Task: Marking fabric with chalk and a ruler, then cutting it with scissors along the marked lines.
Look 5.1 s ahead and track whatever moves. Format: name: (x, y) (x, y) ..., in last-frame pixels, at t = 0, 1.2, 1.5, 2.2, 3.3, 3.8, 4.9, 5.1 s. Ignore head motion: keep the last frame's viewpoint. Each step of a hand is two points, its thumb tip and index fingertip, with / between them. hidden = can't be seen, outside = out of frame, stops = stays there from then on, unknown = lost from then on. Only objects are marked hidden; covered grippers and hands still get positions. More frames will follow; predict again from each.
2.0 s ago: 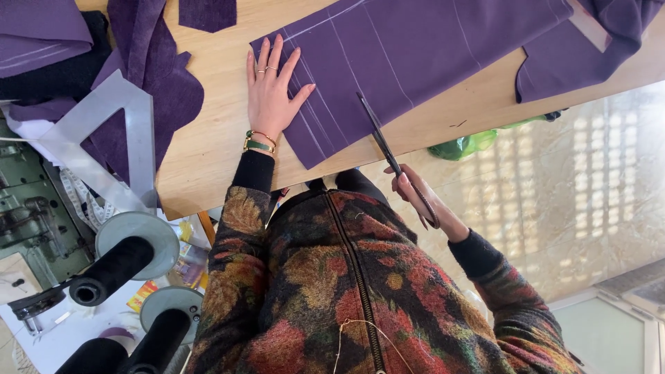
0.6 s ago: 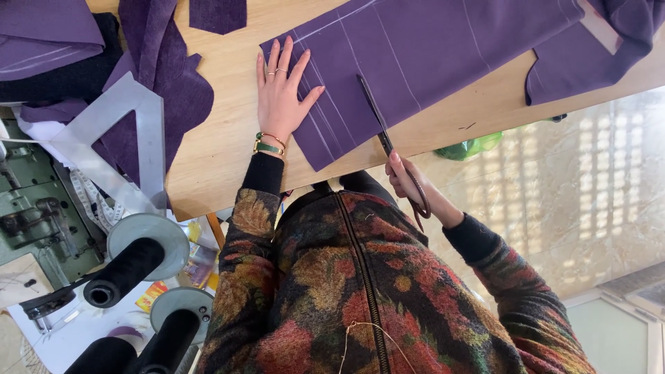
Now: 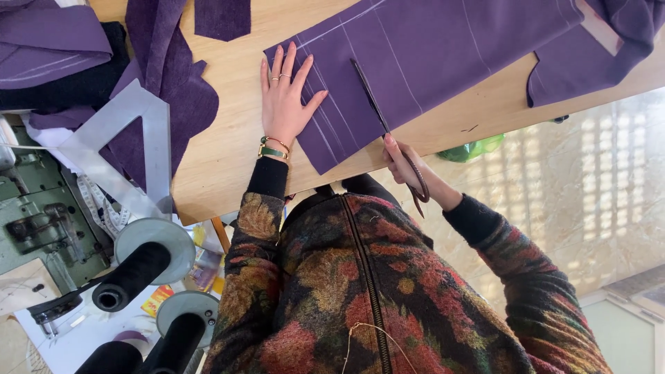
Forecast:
large dark tailor's scissors: (384, 129) (364, 93) (363, 91) (359, 83) (425, 174) (420, 188) (410, 184) (410, 183)
small purple fabric panel with chalk lines: (327, 108) (327, 108) (327, 108) (327, 108) (300, 91) (302, 98) stops
left hand: (326, 88)/(312, 56) (326, 88)/(311, 55) (326, 88)/(311, 56) (326, 88)/(311, 55) (383, 151)/(383, 120) (378, 159)/(379, 157) (380, 135)/(379, 136) (381, 135)/(380, 137)
right hand: (386, 133)/(392, 159) (365, 97)/(362, 119) (363, 93)/(365, 123) (359, 85)/(354, 113) (445, 185)/(427, 200) (432, 194)/(413, 207) (413, 194)/(403, 203) (416, 192)/(404, 202)

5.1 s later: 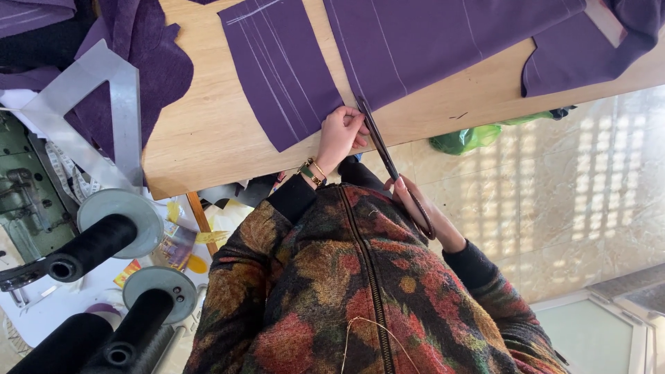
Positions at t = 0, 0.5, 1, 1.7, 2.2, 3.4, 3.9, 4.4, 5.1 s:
large dark tailor's scissors: (392, 169) (393, 169) (392, 167) (383, 151) (377, 134) (367, 114) (364, 107) (358, 96) (359, 96)
left hand: (363, 116)/(363, 118) (366, 117)/(365, 120) (364, 119)/(366, 122) (364, 120)/(365, 123) (362, 120)/(363, 123) (360, 123)/(362, 126) (358, 126)/(361, 127) (355, 126)/(358, 127) (336, 49)/(325, 44)
right hand: (397, 178)/(385, 188) (397, 173)/(391, 195) (394, 175)/(389, 193) (387, 154)/(383, 179) (383, 139)/(374, 163) (372, 115)/(367, 144) (368, 108)/(365, 138) (362, 96)/(358, 128) (362, 97)/(366, 130)

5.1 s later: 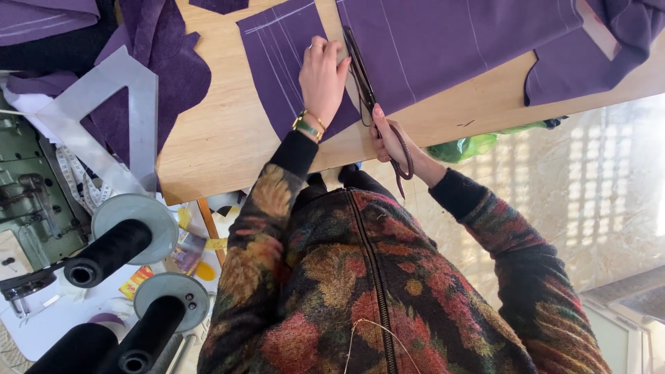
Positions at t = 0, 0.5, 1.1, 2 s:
large dark tailor's scissors: (372, 103) (370, 95) (364, 85) (360, 75)
left hand: (348, 58)/(338, 53) (341, 45)/(342, 51) stops
right hand: (375, 103)/(378, 135) (374, 95)/(374, 129) (367, 85)/(369, 120) (363, 71)/(367, 108)

